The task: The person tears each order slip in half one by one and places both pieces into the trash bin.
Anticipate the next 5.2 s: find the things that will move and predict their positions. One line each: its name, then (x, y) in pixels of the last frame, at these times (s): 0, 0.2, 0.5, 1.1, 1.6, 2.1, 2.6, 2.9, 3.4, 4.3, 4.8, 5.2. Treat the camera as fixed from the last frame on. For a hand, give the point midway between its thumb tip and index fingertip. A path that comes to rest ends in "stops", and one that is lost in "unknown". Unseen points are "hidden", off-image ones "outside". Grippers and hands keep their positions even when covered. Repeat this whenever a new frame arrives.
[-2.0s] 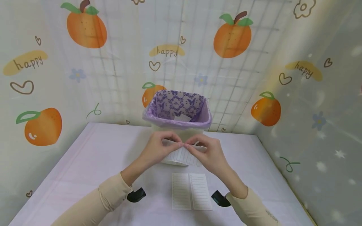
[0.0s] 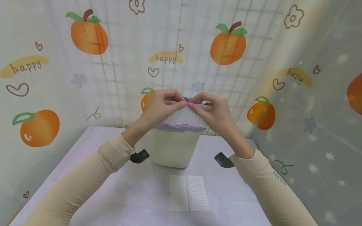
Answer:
white lined order slip: (185, 115) (186, 111) (185, 106) (181, 102) (182, 103) (181, 104) (169, 108) (168, 108) (166, 108) hidden hidden hidden
left hand: (197, 105) (197, 101) (197, 95) (194, 90) (194, 93) (191, 98) (183, 97) (180, 96) (177, 97) (159, 99) (148, 106) (148, 117)
right hand: (201, 105) (200, 101) (200, 95) (197, 91) (198, 92) (201, 91) (207, 86) (210, 86) (208, 92) (221, 106) (228, 119) (228, 130)

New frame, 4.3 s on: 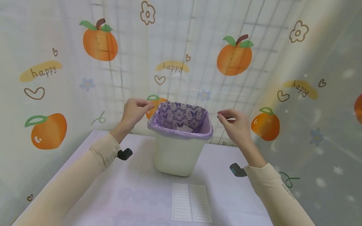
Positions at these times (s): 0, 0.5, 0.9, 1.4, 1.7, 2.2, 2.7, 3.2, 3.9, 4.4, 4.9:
left hand: (166, 106) (154, 113) (153, 123) (152, 131) (154, 135) (155, 143) (157, 151) (157, 154) (160, 159) (172, 168) (179, 175)
right hand: (228, 115) (234, 128) (233, 139) (231, 149) (227, 154) (223, 160) (222, 165) (222, 167) (224, 168) (223, 169) (219, 170)

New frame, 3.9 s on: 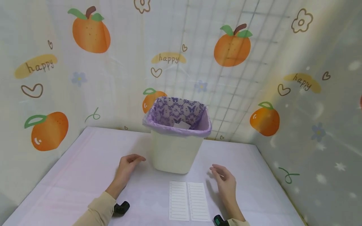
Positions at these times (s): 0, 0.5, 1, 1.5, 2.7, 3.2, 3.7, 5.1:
white lined order slip: (179, 200) (179, 200) (179, 200) (179, 200) (180, 202) (181, 191) (178, 185) (179, 189)
left hand: (157, 157) (169, 166) (177, 173) (187, 185) (184, 192) (185, 183) (183, 178) (186, 186)
right hand: (223, 165) (222, 166) (218, 168) (210, 173) (206, 175) (203, 176) (200, 180) (200, 179)

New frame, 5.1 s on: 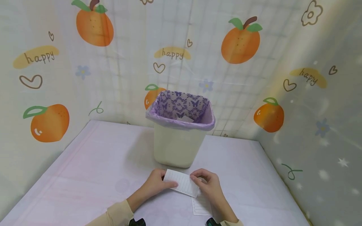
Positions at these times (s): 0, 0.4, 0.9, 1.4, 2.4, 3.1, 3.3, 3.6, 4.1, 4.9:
white lined order slip: (182, 183) (178, 188) (179, 190) (178, 192) (178, 192) (179, 192) (179, 192) (178, 191) (178, 188) (180, 177)
left hand: (188, 180) (188, 179) (189, 180) (188, 179) (189, 181) (188, 180) (189, 180) (189, 180) (190, 177) (191, 166)
right hand: (202, 173) (198, 178) (198, 180) (197, 181) (197, 182) (197, 181) (197, 181) (196, 181) (195, 177) (196, 167)

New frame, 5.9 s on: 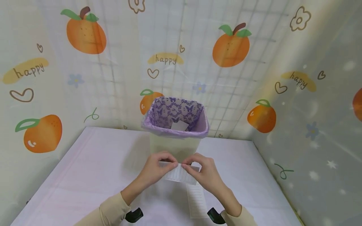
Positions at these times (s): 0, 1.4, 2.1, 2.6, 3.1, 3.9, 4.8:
white lined order slip: (179, 173) (181, 149) (179, 127) (179, 119) (181, 111) (179, 107) (165, 107)
left hand: (190, 162) (191, 139) (188, 117) (190, 108) (193, 101) (192, 96) (182, 98)
right hand: (194, 163) (197, 140) (199, 119) (197, 110) (199, 103) (198, 97) (205, 92)

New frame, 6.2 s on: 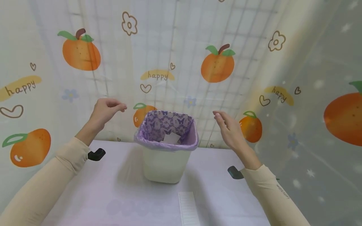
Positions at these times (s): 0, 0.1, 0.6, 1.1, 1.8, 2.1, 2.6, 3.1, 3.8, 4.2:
left hand: (140, 107) (137, 107) (129, 113) (125, 118) (124, 134) (125, 141) (126, 151) (127, 158) (124, 165) (129, 170)
right hand: (224, 114) (226, 115) (233, 124) (242, 133) (240, 147) (237, 155) (231, 165) (221, 173) (217, 178) (209, 183)

